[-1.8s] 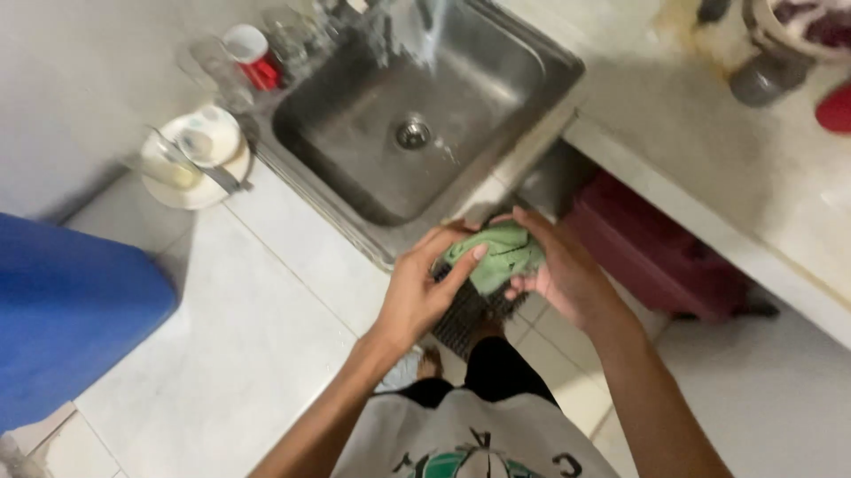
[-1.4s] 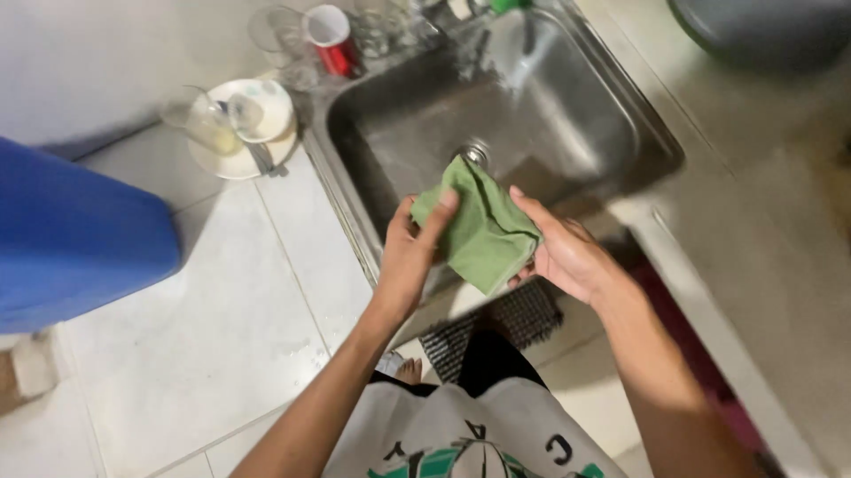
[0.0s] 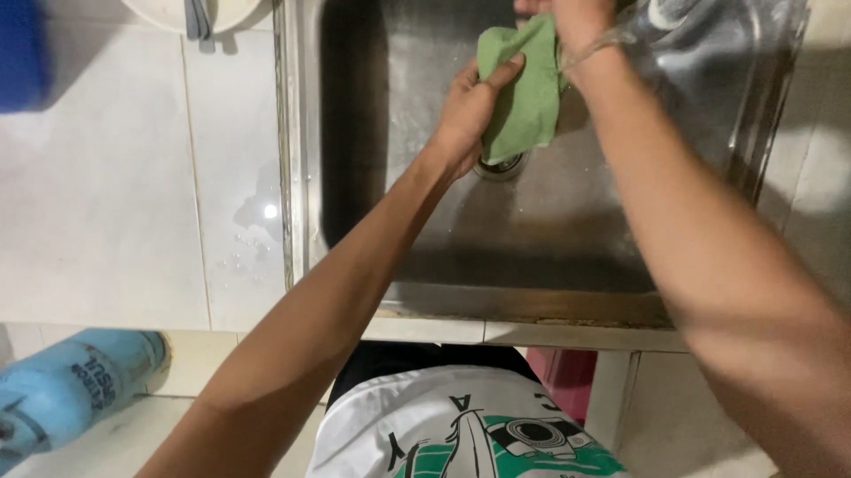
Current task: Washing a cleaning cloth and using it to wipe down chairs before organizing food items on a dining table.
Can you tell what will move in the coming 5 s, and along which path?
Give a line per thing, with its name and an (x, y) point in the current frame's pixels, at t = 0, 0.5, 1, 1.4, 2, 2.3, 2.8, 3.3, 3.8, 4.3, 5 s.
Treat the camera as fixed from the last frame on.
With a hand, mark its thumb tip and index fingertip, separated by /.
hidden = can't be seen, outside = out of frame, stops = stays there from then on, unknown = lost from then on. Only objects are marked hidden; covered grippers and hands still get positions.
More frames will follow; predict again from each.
green cleaning cloth: (521, 90) (549, 53) (544, 55) (519, 31) (549, 16) (558, 34) (553, 55) (537, 120) (539, 25) (548, 64) (552, 4)
left hand: (518, 59)/(525, 58) (522, 15)/(533, 11) (519, 15)/(553, 36) (489, 20)/(541, 9) (496, 19)/(542, 24) (510, 37)/(536, 56) (545, 16)/(554, 61) (504, 60)/(542, 74) (477, 30)/(538, 30) (510, 24)/(565, 44) outside/(570, 8)
right hand: outside outside/(564, 27) outside/(553, 25) outside (524, 23)/outside (547, 17)/(538, 38) outside/(559, 5) outside/(576, 31) (518, 20)/(536, 0) outside/(557, 25) (538, 61)/(543, 21)

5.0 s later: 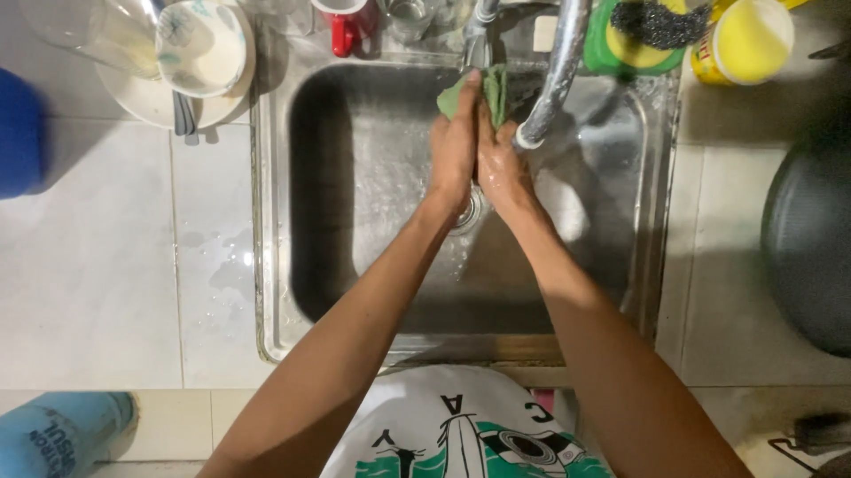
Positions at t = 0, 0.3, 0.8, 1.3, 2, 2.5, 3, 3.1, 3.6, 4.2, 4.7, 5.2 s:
green cleaning cloth: (479, 98) (478, 130) (457, 147) (404, 153) (450, 170) (449, 164) (441, 166) (447, 166) (447, 182) (460, 195) (460, 192) (410, 164)
left hand: (471, 80)/(491, 103) (454, 90)/(480, 115) (408, 114)/(442, 118) (371, 76)/(402, 87) (393, 161)/(417, 156) (402, 163)/(417, 150) (426, 132)/(442, 152) (437, 150)/(441, 140) (460, 198)/(461, 198) (472, 212)/(474, 211) (476, 194)/(464, 197) (430, 170)/(425, 170)
right hand: (474, 139)/(478, 106) (479, 130)/(485, 114) (496, 124)/(508, 120) (461, 133)/(436, 138) (498, 111)/(471, 126) (497, 122)/(514, 103) (449, 132)/(438, 101) (475, 122)/(474, 99) (443, 114)/(434, 125) (462, 101)/(467, 150) (466, 94)/(466, 139) (447, 61)/(484, 56)

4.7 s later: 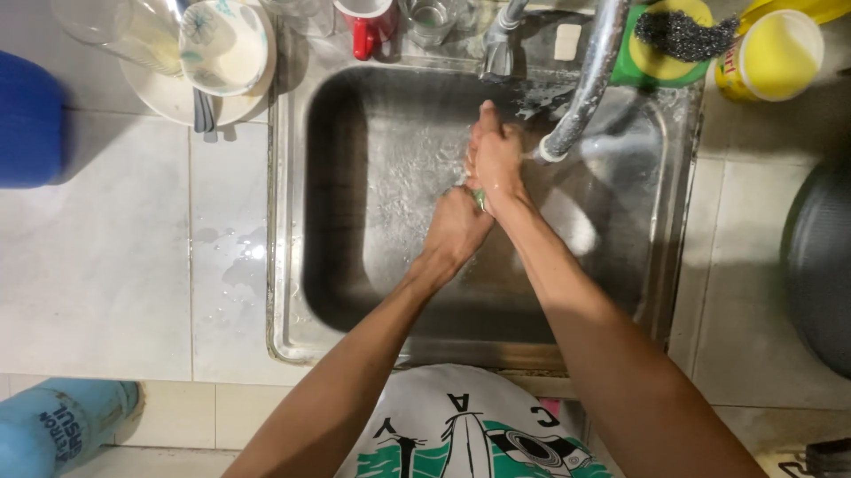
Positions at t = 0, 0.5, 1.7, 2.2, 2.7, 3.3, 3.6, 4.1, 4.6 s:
green cleaning cloth: (477, 198) (428, 168) (434, 208) (450, 216) (446, 256) (472, 247) (612, 197) (718, 166) (725, 162)
left hand: (493, 201)/(481, 203) (449, 176)/(443, 175) (422, 178)/(422, 169) (414, 181)/(421, 188) (414, 231)/(413, 231) (445, 241)/(424, 226) (459, 252)/(462, 234) (442, 261)/(444, 248) (432, 253)/(440, 246)
right hand: (488, 100)/(486, 145) (470, 66)/(507, 62) (447, 153)/(418, 173) (454, 192)/(452, 188) (449, 246)/(452, 226) (481, 257)/(482, 217) (643, 211)/(645, 183) (732, 176)/(740, 164) (692, 185)/(764, 163)

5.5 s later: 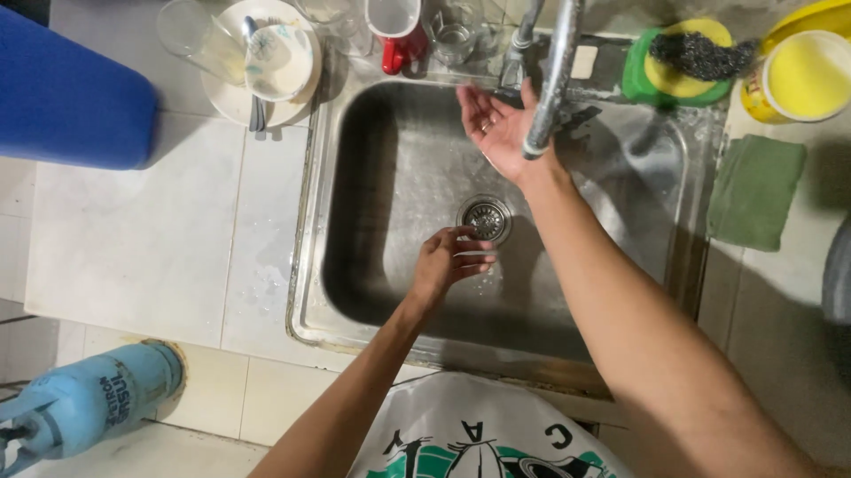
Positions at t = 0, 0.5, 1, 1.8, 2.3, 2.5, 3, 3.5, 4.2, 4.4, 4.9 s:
small white soap bar: (584, 61) hidden hidden hidden hidden hidden hidden hidden (587, 94) (582, 62) (581, 67)
left hand: (449, 228)/(472, 230) (470, 173)/(501, 180) (473, 164)/(504, 175) (511, 145)/(535, 148) (488, 132)/(507, 142) (502, 115)/(517, 124) (511, 153)/(537, 173) (553, 168)/(571, 170) (563, 177)/(568, 194) (548, 164)/(547, 193) (556, 163)/(579, 186)
right hand: (527, 76)/(476, 86) (526, 61)/(487, 67) (510, 72)/(506, 82) (598, 64)/(570, 77) (485, 148)/(486, 120) (513, 112)/(498, 103) (526, 164)/(514, 155) (560, 161)/(549, 162) (588, 89)/(593, 80) (575, 70)/(597, 46) (567, 161)/(544, 179)

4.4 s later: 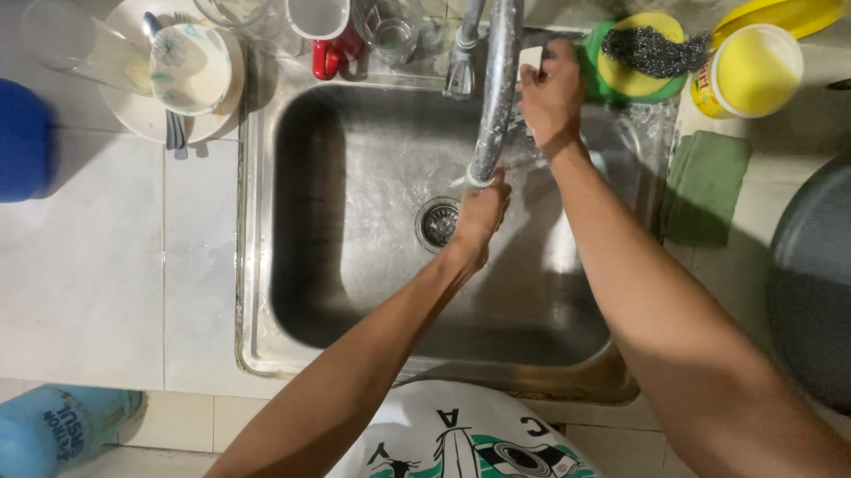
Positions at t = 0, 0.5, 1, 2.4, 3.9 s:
left hand: (502, 170)/(503, 201) (510, 171)/(534, 194) (518, 203)/(540, 194) (517, 152)/(509, 121) (502, 167)/(488, 105)
right hand: (525, 68)/(546, 41) (520, 171)/(499, 187) (531, 166)/(509, 164) (480, 128)/(463, 132) (486, 96)/(486, 112)

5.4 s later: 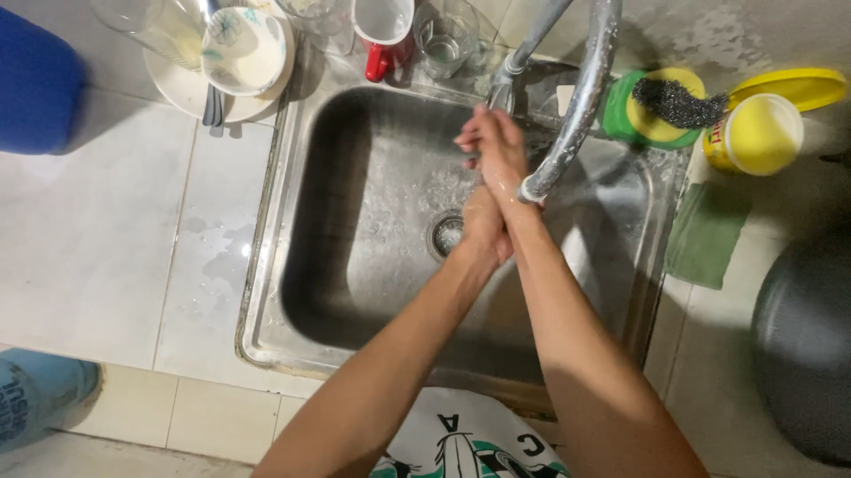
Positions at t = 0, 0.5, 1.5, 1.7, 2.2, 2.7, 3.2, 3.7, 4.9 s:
left hand: (496, 163)/(520, 165) (480, 155)/(507, 156) (484, 132)/(509, 133) (494, 115)/(532, 134) (507, 207)/(499, 194) (498, 210)/(503, 180) (500, 193)/(499, 170) (507, 168)/(507, 156) (480, 143)/(520, 136)
right hand: (498, 100)/(481, 124) (497, 105)/(462, 124) (461, 150)/(480, 112) (504, 119)/(478, 124) (473, 128)/(475, 128) (465, 160)/(465, 154) (459, 162)/(453, 156) (449, 147)/(453, 149) (486, 83)/(466, 105)

